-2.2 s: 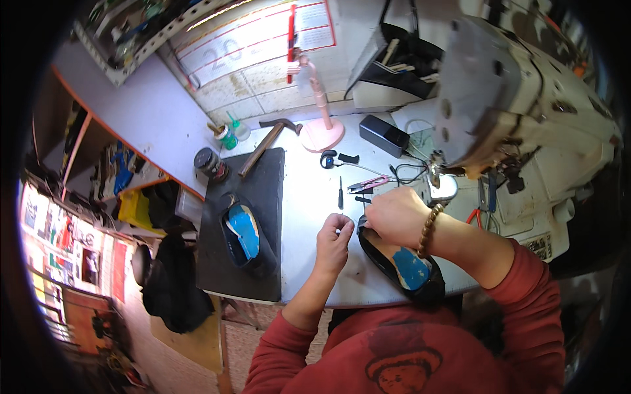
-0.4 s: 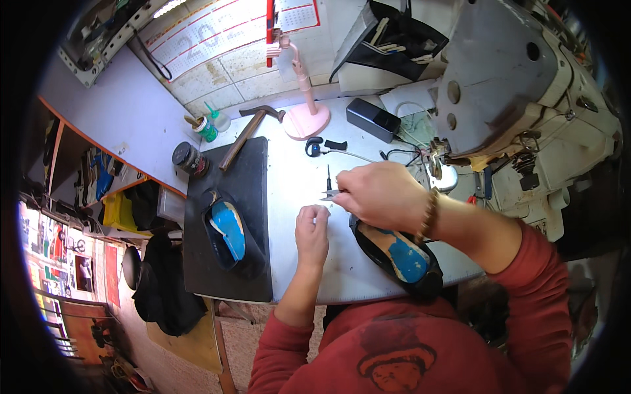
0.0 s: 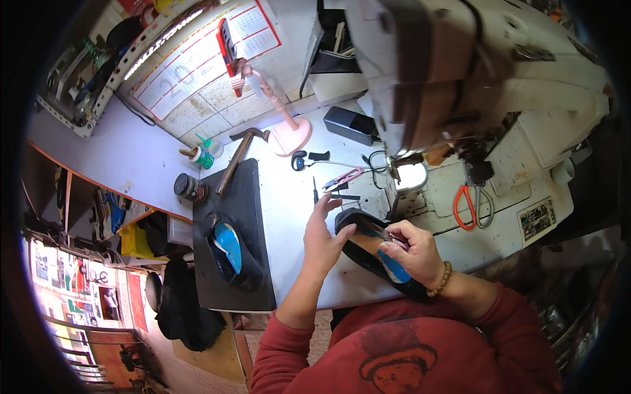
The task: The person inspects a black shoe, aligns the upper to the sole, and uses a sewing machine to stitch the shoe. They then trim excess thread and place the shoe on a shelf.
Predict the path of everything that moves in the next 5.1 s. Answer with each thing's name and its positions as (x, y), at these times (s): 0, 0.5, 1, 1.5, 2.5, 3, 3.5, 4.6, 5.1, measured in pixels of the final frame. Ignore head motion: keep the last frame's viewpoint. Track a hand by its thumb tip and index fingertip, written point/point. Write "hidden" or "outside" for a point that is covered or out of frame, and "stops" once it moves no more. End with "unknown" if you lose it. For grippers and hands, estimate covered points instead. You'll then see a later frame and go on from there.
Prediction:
black shoe with worn blue insole: (380, 252) (377, 253) (380, 254) (378, 256) (389, 264) (389, 262) hidden (378, 253) (324, 232)
small thread snips: (394, 239) (377, 234) (390, 233) (375, 231) hidden hidden hidden (382, 234) (373, 262)
left hand: (351, 227)/(331, 197) (332, 227)/(318, 205) (347, 222)/(347, 219) (341, 238)/(339, 236) (347, 237)/(345, 234) (348, 236)/(346, 234) unknown
right hand: (381, 245)/(387, 235) (379, 237)/(377, 227) (383, 235)/(384, 224) (370, 238)/(379, 231) (353, 230)/(348, 220) (350, 223)/(348, 212) (349, 217)/(346, 209) (385, 241)/(386, 224) (371, 253)/(363, 246)

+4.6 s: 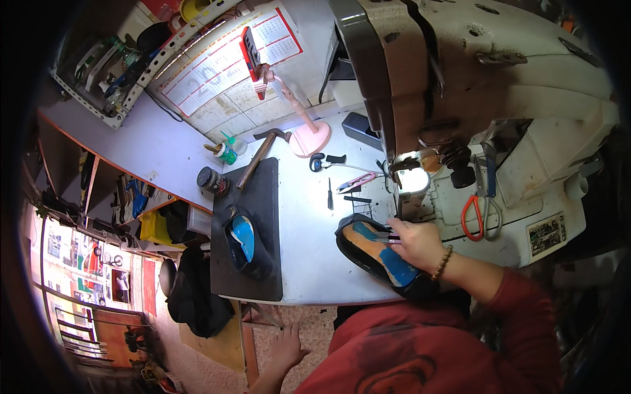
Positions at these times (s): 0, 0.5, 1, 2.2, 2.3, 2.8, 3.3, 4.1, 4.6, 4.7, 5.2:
black shoe with worn blue insole: (385, 256) (328, 232) (321, 240) (346, 278) (343, 280) (347, 278) (341, 281) (323, 297) (323, 286) (323, 287) (318, 254)
small thread snips: (388, 237) (372, 260) (354, 233) (355, 242) (355, 243) (353, 254) (347, 250) (332, 265) (329, 268) (326, 269) (323, 282)
left hand: (306, 342)/(297, 327) (280, 248)/(311, 231) (276, 234)/(310, 224) (320, 258)/(330, 251) (318, 259)/(327, 251) (324, 257)/(332, 254) (313, 260)/(321, 256) (300, 286)/(301, 285) (304, 287)/(305, 285) (303, 289)/(305, 286) (300, 295)/(295, 285)
right hand: (391, 244)/(393, 228) (372, 252)/(364, 244) (360, 235)/(351, 220) (354, 253)/(356, 237) (354, 255)/(356, 240) (355, 267)/(357, 250) (348, 259)/(353, 247) (322, 280)/(321, 272) (320, 280)/(320, 271) (319, 283)/(320, 273) (318, 292)/(317, 282)

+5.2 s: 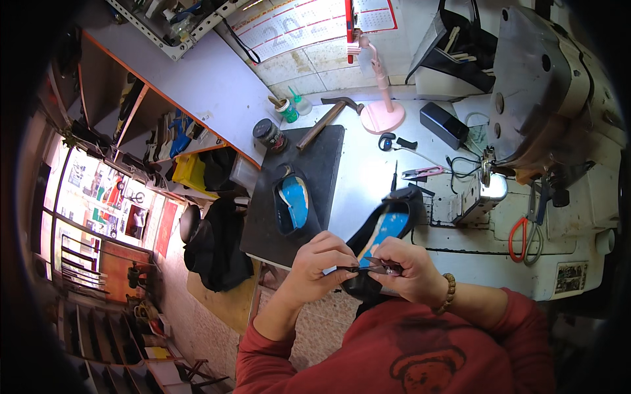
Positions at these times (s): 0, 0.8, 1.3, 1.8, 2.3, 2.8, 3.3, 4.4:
black shoe with worn blue insole: (385, 236) (371, 226) (371, 223) (376, 223) (377, 221) (380, 221) stops
small thread snips: (383, 266) (385, 291) (396, 280) (399, 283) (403, 270) (400, 262) (400, 254) (438, 239)
left hand: (354, 275)/(353, 264) (363, 279)/(364, 274) (369, 280)/(370, 272) (373, 283)/(373, 273) (377, 278)/(377, 269) (380, 276)/(378, 267) (386, 275)/(382, 269) (373, 272)/(367, 253)
right hand: (373, 275)/(376, 264) (388, 280)/(384, 274) (394, 280)/(384, 272) (394, 282)/(388, 274) (402, 275)/(398, 267) (398, 276)/(397, 265) (398, 271)/(397, 262) (434, 243)/(437, 232)

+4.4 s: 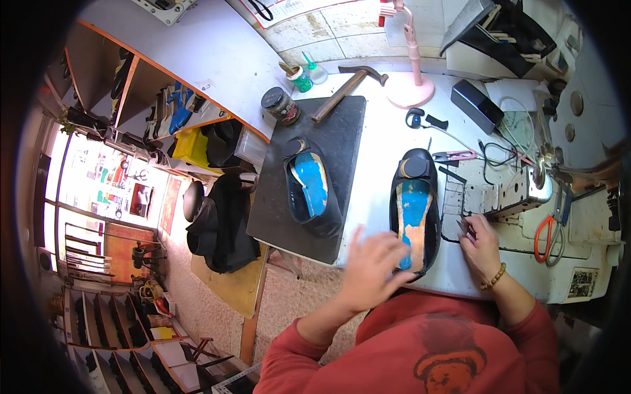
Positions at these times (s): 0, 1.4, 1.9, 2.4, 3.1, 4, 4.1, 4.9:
small thread snips: (466, 230) (451, 277) (442, 283) (444, 280) (441, 282) (441, 286) (441, 285) hidden
left hand: (401, 267)/(396, 247) (406, 279)/(408, 276) (408, 286)/(411, 289) (413, 274)/(417, 264) (413, 268)/(413, 267) (416, 273)/(418, 269) (416, 273)/(417, 269) (409, 275)/(416, 266)
right hand: (461, 235)/(465, 223) (437, 279)/(434, 257) (427, 284)/(428, 275) (428, 281)/(431, 274) (427, 283)/(430, 276) (432, 285)/(429, 278) (431, 285)/(429, 278) (432, 281)/(443, 273)

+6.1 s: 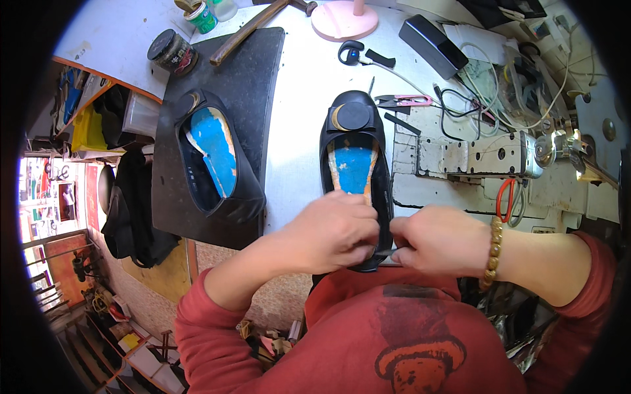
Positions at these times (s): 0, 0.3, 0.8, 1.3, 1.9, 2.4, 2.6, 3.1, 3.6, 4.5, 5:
black shoe with worn blue insole: (356, 172) (357, 184) (355, 181) (212, 354) (158, 194) (178, 188) (181, 183) (168, 168) (173, 202) (211, 235) (248, 262)
black shoe with blue insole: (218, 156) (218, 156) (218, 156) (218, 156) (218, 156) (218, 156) (213, 161) (189, 161) (241, 254) (294, 363) (315, 393)
small thread snips: (387, 255) (434, 213) (425, 211) (425, 209) (425, 208) (430, 209) (432, 207) (434, 210) (445, 225) (449, 231) (449, 231)
left hand: (361, 251)/(360, 244) (320, 260)/(312, 243) (362, 252)/(353, 247) unknown
right hand: (401, 254)/(409, 242) (430, 226)/(440, 214) (428, 220)/(436, 213) (425, 218)/(433, 207) (424, 217)/(433, 207) (429, 217)/(437, 207) (433, 218)/(441, 208) (435, 219)/(441, 207) (440, 234)/(447, 222) (468, 270)/(479, 265) (472, 267)/(476, 262)

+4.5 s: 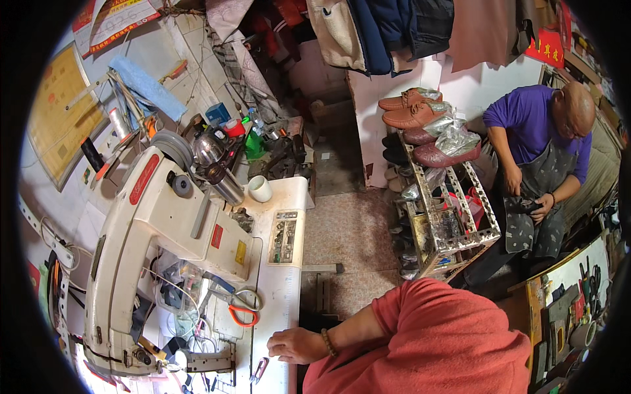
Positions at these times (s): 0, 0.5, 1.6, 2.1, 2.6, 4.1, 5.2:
black shoe with worn blue insole: outside outside outside (305, 297) (446, 194) (458, 192) (414, 198)
black shoe with blue insole: outside outside outside (334, 351) (457, 227) (459, 225) (414, 243)
left hand: outside outside outside (283, 355)/(274, 339) (291, 358)/(280, 342) (321, 320)/(322, 316) (301, 319)/(301, 313)
right hand: (282, 359)/(273, 354) (294, 341)/(286, 342) outside (342, 313)/(343, 310) (467, 210)/(467, 202) (459, 218)/(459, 208) (411, 221)/(412, 218)

